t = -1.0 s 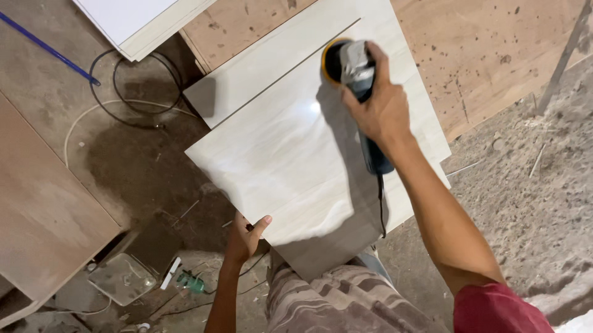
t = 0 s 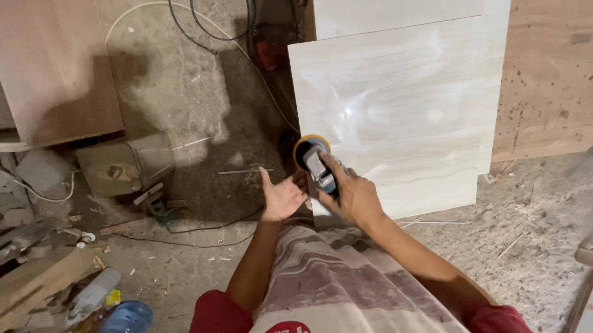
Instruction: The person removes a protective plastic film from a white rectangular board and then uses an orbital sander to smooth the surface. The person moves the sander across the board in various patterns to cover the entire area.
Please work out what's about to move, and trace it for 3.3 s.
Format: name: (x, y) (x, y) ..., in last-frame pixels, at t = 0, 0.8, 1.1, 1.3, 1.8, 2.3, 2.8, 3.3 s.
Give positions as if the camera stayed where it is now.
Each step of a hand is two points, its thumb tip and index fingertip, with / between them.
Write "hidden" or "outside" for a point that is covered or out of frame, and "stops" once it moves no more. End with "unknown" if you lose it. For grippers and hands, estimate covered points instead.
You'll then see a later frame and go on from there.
handheld sander with yellow-rimmed disc: (322, 174) (348, 252) (424, 289) (469, 297) (537, 244) (576, 146) (574, 109) outside
left hand: (256, 163)/(304, 169) (268, 203)/(309, 200) (336, 251)/(332, 233) (443, 328)/(420, 286) (513, 302)/(506, 277) (568, 191)/(560, 167) (557, 148)/(555, 132) (510, 211)/(510, 210)
right hand: (316, 192)/(325, 153) (345, 274)/(348, 237) (410, 297)/(428, 261) (450, 306)/(488, 266) (535, 258)/(580, 232) (571, 154)/(583, 140) (562, 123)/(592, 105) (574, 165)/outside

